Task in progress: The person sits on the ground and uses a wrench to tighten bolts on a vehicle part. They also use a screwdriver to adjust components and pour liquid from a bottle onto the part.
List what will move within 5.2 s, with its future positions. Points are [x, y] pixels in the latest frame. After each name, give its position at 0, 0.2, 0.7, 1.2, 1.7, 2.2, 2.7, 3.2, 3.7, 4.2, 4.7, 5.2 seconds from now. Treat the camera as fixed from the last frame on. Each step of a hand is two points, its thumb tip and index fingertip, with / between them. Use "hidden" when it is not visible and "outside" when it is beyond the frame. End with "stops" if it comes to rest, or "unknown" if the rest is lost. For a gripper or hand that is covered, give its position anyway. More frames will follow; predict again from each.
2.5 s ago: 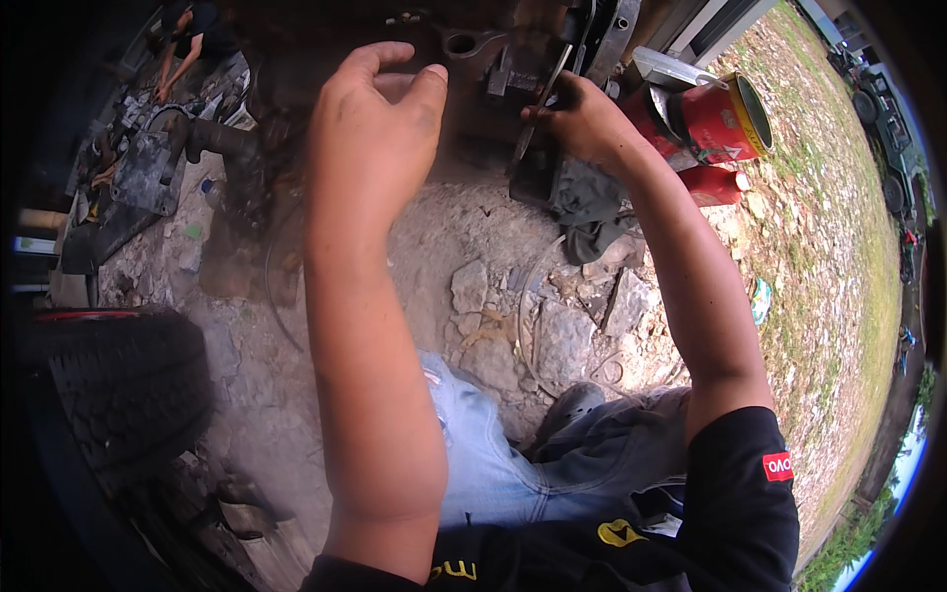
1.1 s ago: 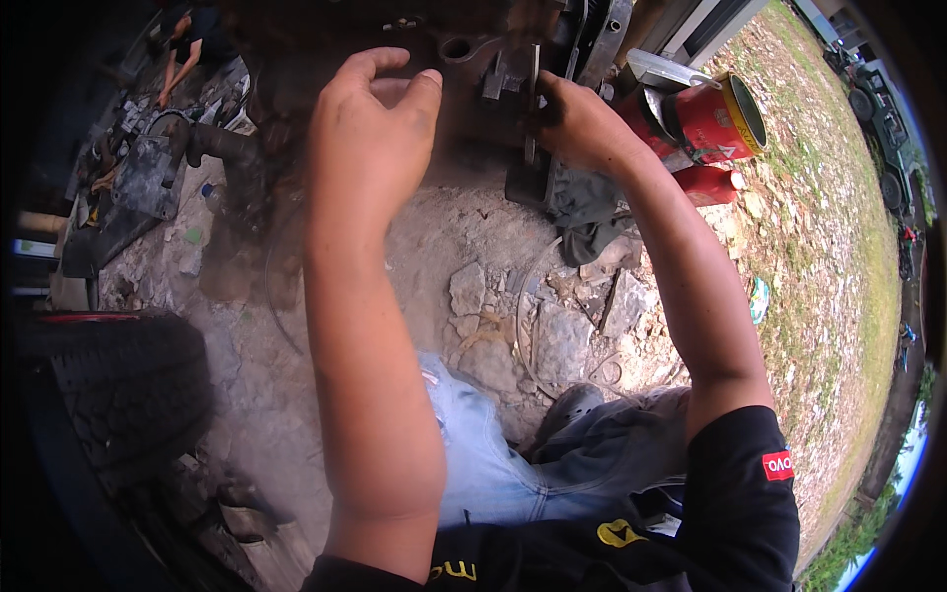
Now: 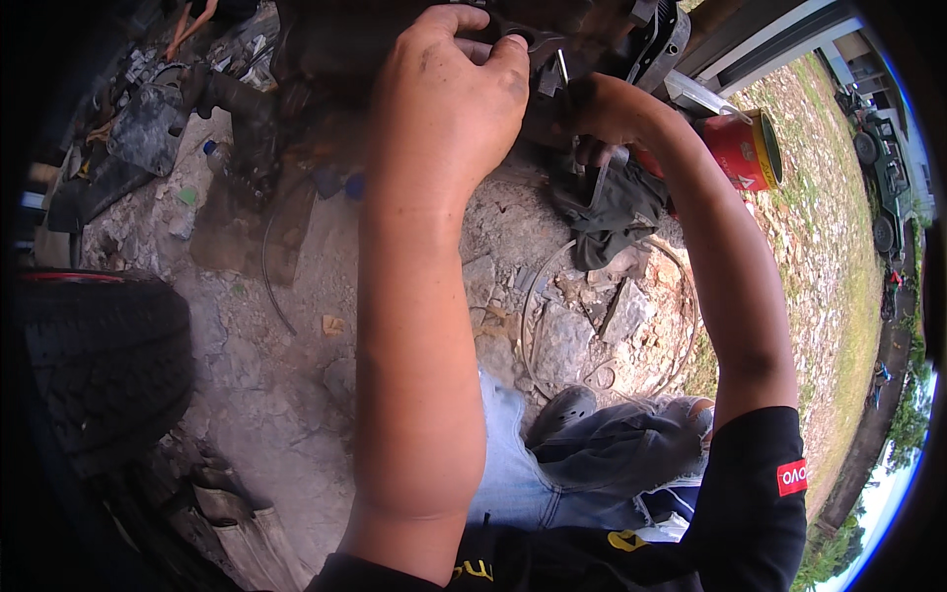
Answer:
metal wrench: [571, 108] [550, 93] [558, 92] [566, 96] [548, 104] [562, 88] [554, 95] [538, 103] [555, 92] [533, 114] [552, 87] [571, 92]
left hand: [523, 40]/[477, 23] [510, 36]/[465, 20] [493, 22]/[452, 13] [502, 22]/[454, 13] [508, 39]/[466, 23] [517, 38]/[474, 21] [505, 40]/[463, 24] [514, 45]/[477, 29] [510, 42]/[472, 27] [516, 47]/[473, 29] [518, 52]/[472, 29] [510, 50]/[466, 29]
right hand: [557, 124]/[562, 118] [549, 101]/[554, 92] [551, 107]/[547, 106] [556, 114]/[553, 119] [546, 126]/[542, 112] [553, 113]/[545, 87] [551, 125]/[544, 100] [543, 126]/[540, 104] [548, 127]/[540, 97] [542, 143]/[536, 115] [551, 127]/[543, 100] [565, 112]/[567, 102]

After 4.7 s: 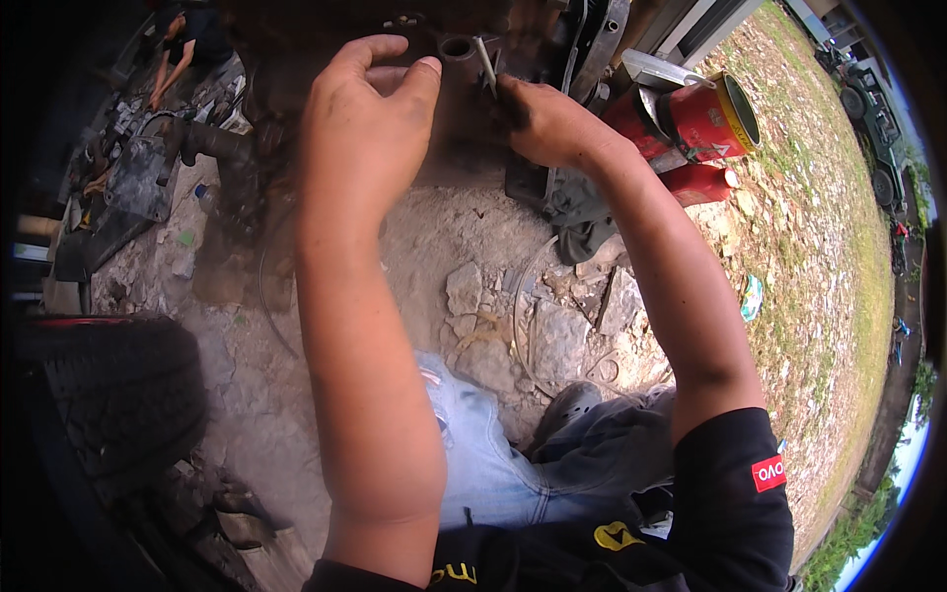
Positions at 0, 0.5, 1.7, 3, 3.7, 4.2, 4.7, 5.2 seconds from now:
metal wrench: [494, 89] [513, 90] [525, 102] [536, 104] [519, 104] [525, 107] [510, 93] [518, 78]
left hand: [430, 65]/[392, 52] [423, 65]/[387, 53] [427, 68]/[391, 56] [430, 66]/[401, 57] [429, 45]/[399, 46] [399, 42]/[373, 42] [378, 40]/[360, 45] [371, 39]/[357, 43]
right hand: [499, 128]/[490, 103] [509, 111]/[513, 101] [515, 111]/[514, 102] [523, 114]/[526, 105] [521, 118]/[521, 116] [513, 97]/[504, 91] [517, 96]/[509, 93] [507, 86]/[510, 73]

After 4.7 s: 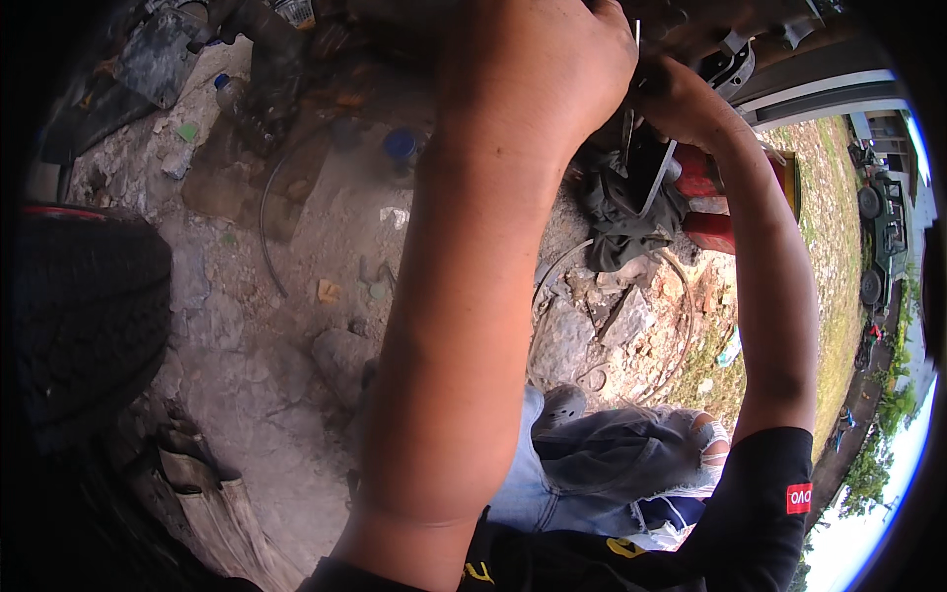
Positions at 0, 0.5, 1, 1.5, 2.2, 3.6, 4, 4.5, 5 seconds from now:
metal wrench: [630, 95] [647, 86] [642, 96] [684, 71] [659, 102] [718, 88] [696, 98] [695, 124] [727, 127]
left hand: outside outside outside outside outside [634, 9]/outside [617, 6]/outside [654, 7]/outside outside
right hand: [639, 101]/[627, 94] [636, 89]/[638, 76] [649, 101]/[650, 96] [673, 69]/[672, 53] [656, 111]/[656, 105] [698, 96]/[691, 82] [681, 102]/[680, 94] [687, 118]/[684, 108] [699, 120]/[691, 111]

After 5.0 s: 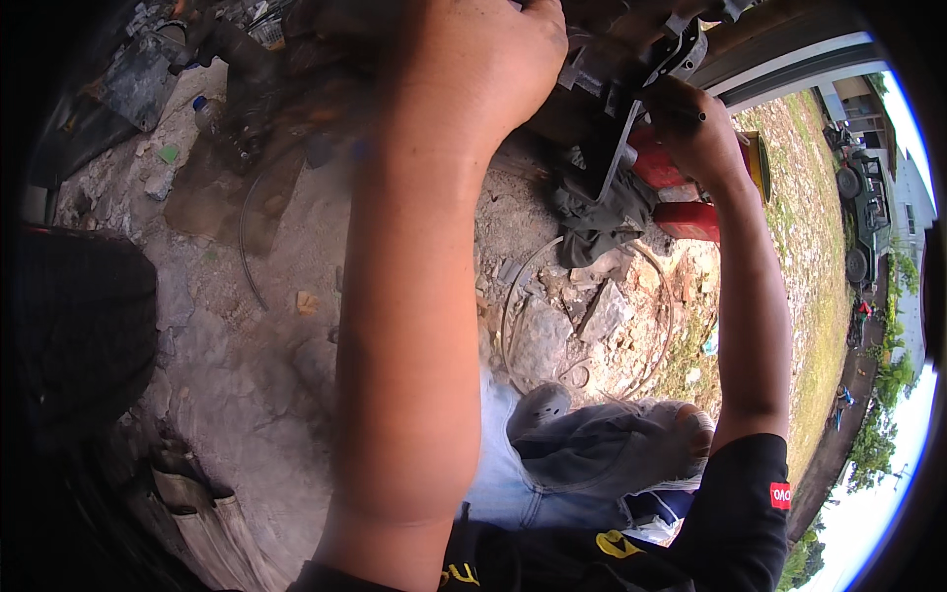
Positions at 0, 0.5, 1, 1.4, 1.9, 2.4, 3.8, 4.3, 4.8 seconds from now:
metal wrench: [679, 110] [664, 130] [673, 129] [652, 134] [626, 133] [612, 137] [604, 106] [624, 91] [615, 94]
left hand: outside outside [561, 11]/outside [562, 19]/outside [559, 23]/outside [555, 22]/outside [605, 11]/outside [583, 2]/outside [580, 3]/outside
right hand: [650, 105]/[643, 99] [645, 117]/[636, 106] [649, 123]/[635, 110] [642, 124]/[633, 92] [633, 131]/[621, 104] [623, 133]/[616, 113] [600, 119]/[610, 102] [604, 113]/[605, 100] [607, 111]/[603, 97]

